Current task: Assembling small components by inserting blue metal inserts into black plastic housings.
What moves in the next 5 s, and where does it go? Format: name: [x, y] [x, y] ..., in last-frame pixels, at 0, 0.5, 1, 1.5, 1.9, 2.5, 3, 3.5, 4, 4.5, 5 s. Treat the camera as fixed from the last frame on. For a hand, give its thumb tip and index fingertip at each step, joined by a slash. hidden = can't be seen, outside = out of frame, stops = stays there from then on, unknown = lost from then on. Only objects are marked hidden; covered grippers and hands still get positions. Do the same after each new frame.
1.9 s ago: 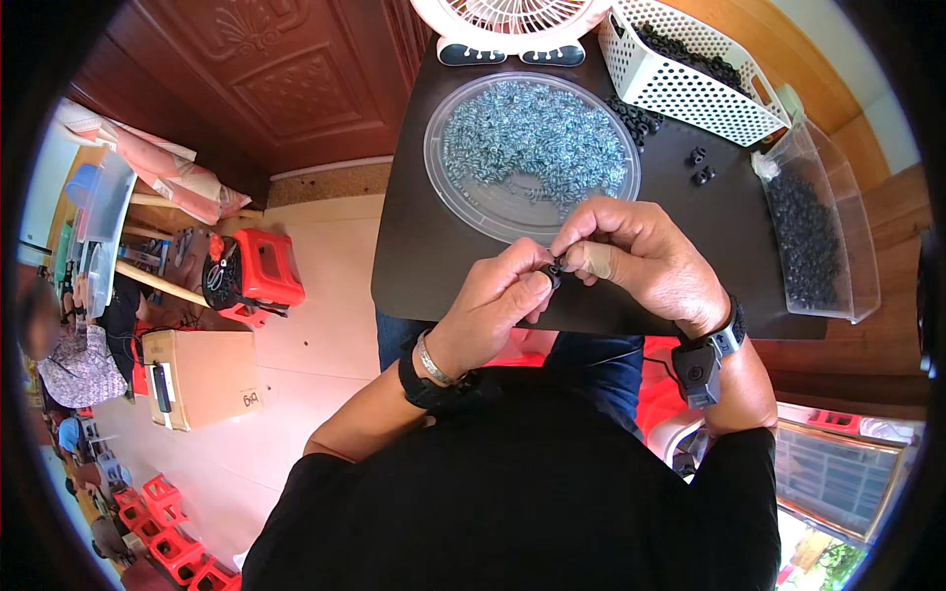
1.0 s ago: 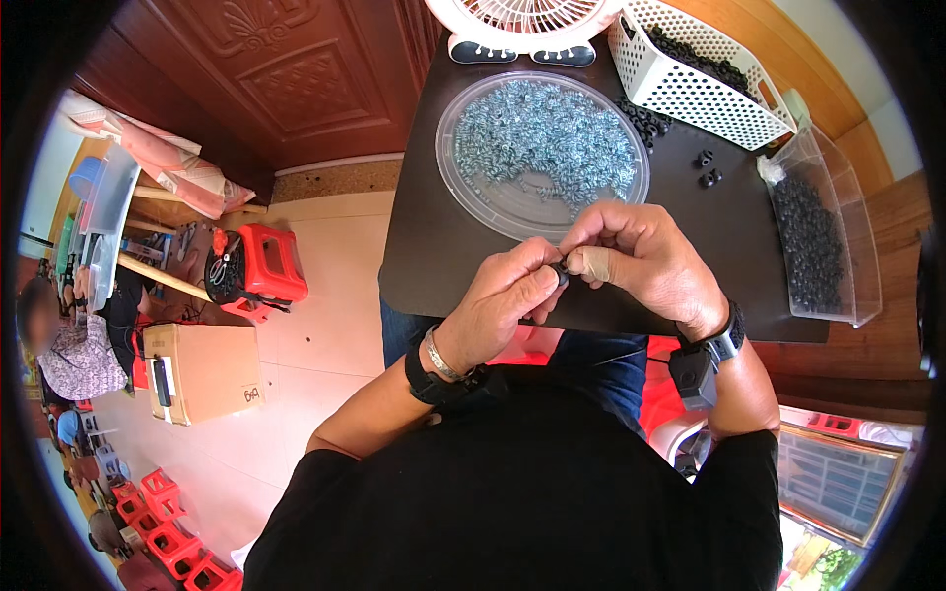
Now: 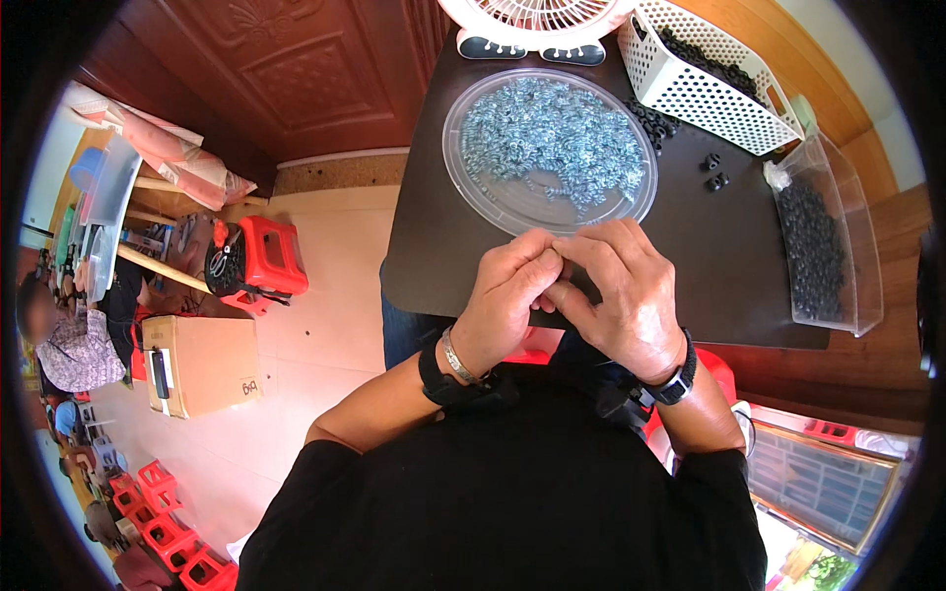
black plastic housing: [718, 182] [718, 182] [718, 182] [718, 182] [718, 182] [718, 182] [718, 182] [718, 182] [702, 183] [577, 257] [563, 271]
left hand: [555, 252]/[571, 266] [550, 258]/[574, 280] [555, 259]/[565, 292] [553, 257]/[562, 290] [558, 265]/[563, 295] [576, 279]/[569, 298] [567, 278]/[571, 295] [573, 280]/[574, 294] [572, 278]/[576, 290] [563, 262]/[579, 261] [568, 271]/[577, 285]
right hand: [559, 286]/[567, 248] [564, 279]/[586, 240] [563, 279]/[574, 245] [552, 283]/[560, 250] [559, 285]/[571, 252] [585, 293]/[600, 284] [717, 220]/[742, 208] [799, 178]/[798, 174] [697, 193]/[704, 179] [584, 272]/[582, 241] [588, 268]/[590, 246]

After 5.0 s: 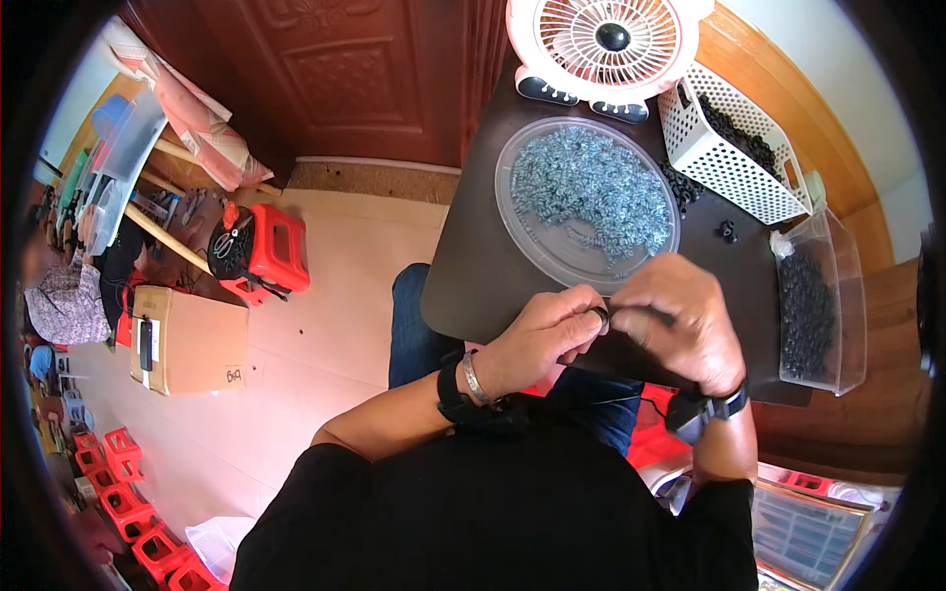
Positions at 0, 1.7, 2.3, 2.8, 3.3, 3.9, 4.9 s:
blue metal spring insert: hidden hidden hidden hidden [626, 290] [616, 313] hidden
left hand: [600, 317]/[601, 330] [608, 336]/[603, 344] [608, 336]/[598, 347] [605, 330]/[598, 343] [600, 311]/[600, 325] [605, 325]/[601, 324] [588, 313]/[595, 315]
right hand: [618, 316]/[623, 297] [631, 223]/[629, 218] [629, 268]/[647, 269] [625, 276]/[636, 274] [634, 275]/[632, 275] [628, 309]/[629, 311] [602, 328]/[603, 302]

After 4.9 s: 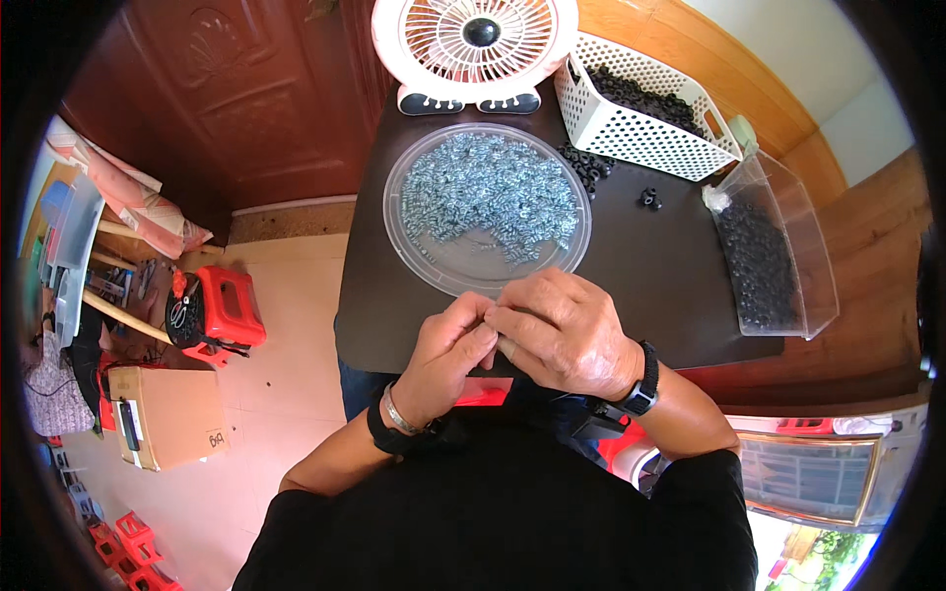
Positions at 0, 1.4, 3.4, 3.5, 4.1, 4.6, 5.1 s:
black plastic housing: hidden [498, 329] [491, 319] [471, 289] [549, 180] [553, 220] [547, 211]
left hand: [492, 323]/[504, 323] [499, 331]/[500, 340] [495, 322]/[506, 326] [467, 292]/[484, 296] [544, 180]/[555, 198] [551, 215]/[557, 232] [548, 205]/[555, 221]
right hand: [509, 336]/[498, 311] [579, 206]/[577, 194] [643, 202]/[623, 183] [664, 195]/[653, 179] [626, 192]/[627, 185] [612, 187]/[615, 186] [588, 173]/[573, 171]

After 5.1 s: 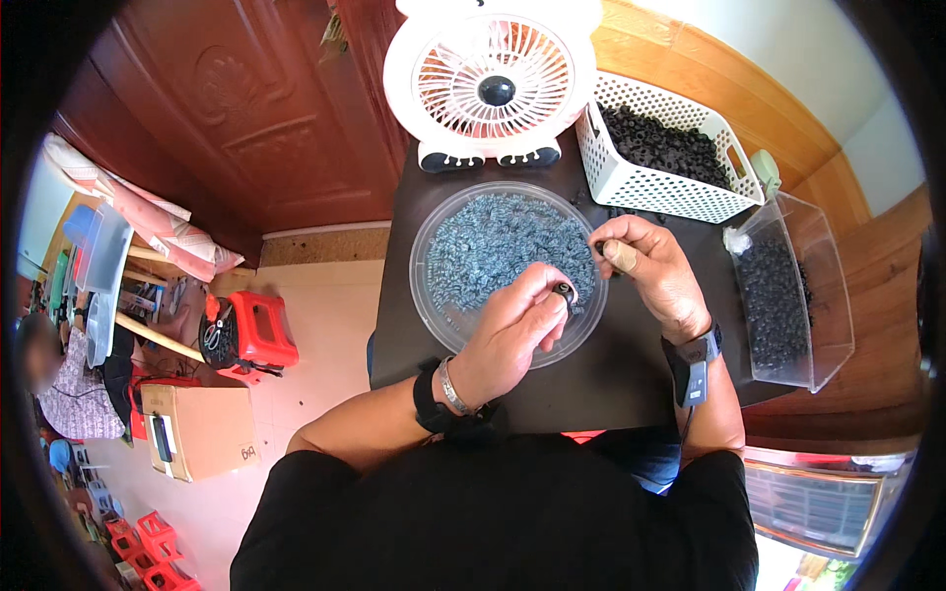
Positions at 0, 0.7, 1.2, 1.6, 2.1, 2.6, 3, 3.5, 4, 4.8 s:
black plastic housing: [563, 294] [571, 298] [575, 309] [573, 307] [566, 294] [569, 301] [570, 308] [579, 319] hidden hidden
small black plastic plunger: [600, 248] [581, 289] [582, 301] [579, 296] hidden hidden hidden hidden hidden hidden
left hand: [563, 292]/[571, 300] [571, 302]/[574, 301] [573, 310]/[574, 318] [573, 305]/[575, 316] [560, 292]/[572, 303] [558, 294]/[574, 311] [557, 299]/[578, 328] [564, 305]/[583, 334] [558, 297]/[573, 306] [563, 297]/[575, 308]
right hand: [606, 245]/[593, 240] [591, 283]/[580, 279] [594, 302]/[586, 295] [588, 297]/[585, 291] [562, 315]/[574, 282] [555, 321]/[565, 285] [560, 321]/[578, 281] [562, 327]/[574, 301] [846, 234]/[859, 222] [659, 241]/[664, 231]

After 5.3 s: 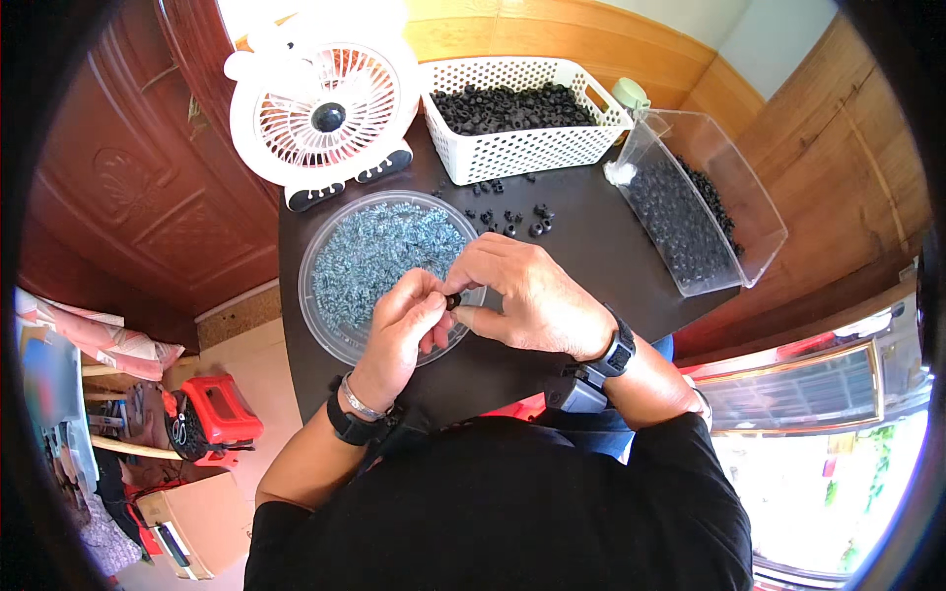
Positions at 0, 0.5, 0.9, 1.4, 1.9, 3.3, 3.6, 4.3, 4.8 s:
black plastic housing: [452, 300] [440, 292] [426, 293] [328, 265] [331, 260] [371, 277] [389, 281] stops
left hand: [436, 291]/[447, 297] [437, 291]/[452, 287] [422, 283]/[439, 284] [313, 269]/[340, 277] [325, 264]/[346, 264] [367, 274]/[393, 273] [383, 276]/[408, 276] [379, 279]/[404, 283] [383, 283]/[405, 292]
right hand: [467, 309]/[452, 287] [457, 308]/[440, 270] [443, 295]/[430, 268] [424, 328]/[422, 323] [426, 317]/[420, 309] [417, 264]/[414, 261] [405, 268]/[402, 266] [400, 306]/[391, 279] [400, 208]/[423, 185]

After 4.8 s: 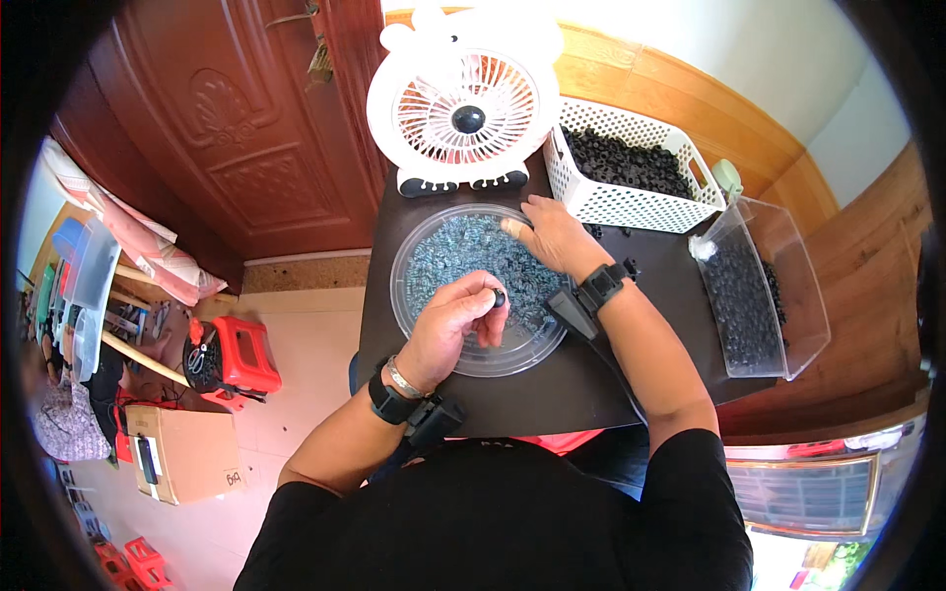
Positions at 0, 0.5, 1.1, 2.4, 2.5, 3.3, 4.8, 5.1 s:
small black plastic plunger: hidden hidden hidden [525, 279] [524, 279] [515, 298] hidden hidden
left hand: [490, 291]/[503, 305] [480, 281]/[495, 296] [473, 278]/[490, 291] [503, 295]/[515, 305] [504, 296]/[515, 306] [507, 304]/[515, 315] [498, 297]/[519, 307] [499, 299]/[520, 304]
right hand: [507, 224]/[529, 209] [587, 281]/[593, 258] [604, 252]/[601, 242] [530, 275]/[519, 272] [531, 275]/[520, 271] [525, 297]/[513, 289] [506, 318]/[513, 286] [499, 325]/[503, 288]

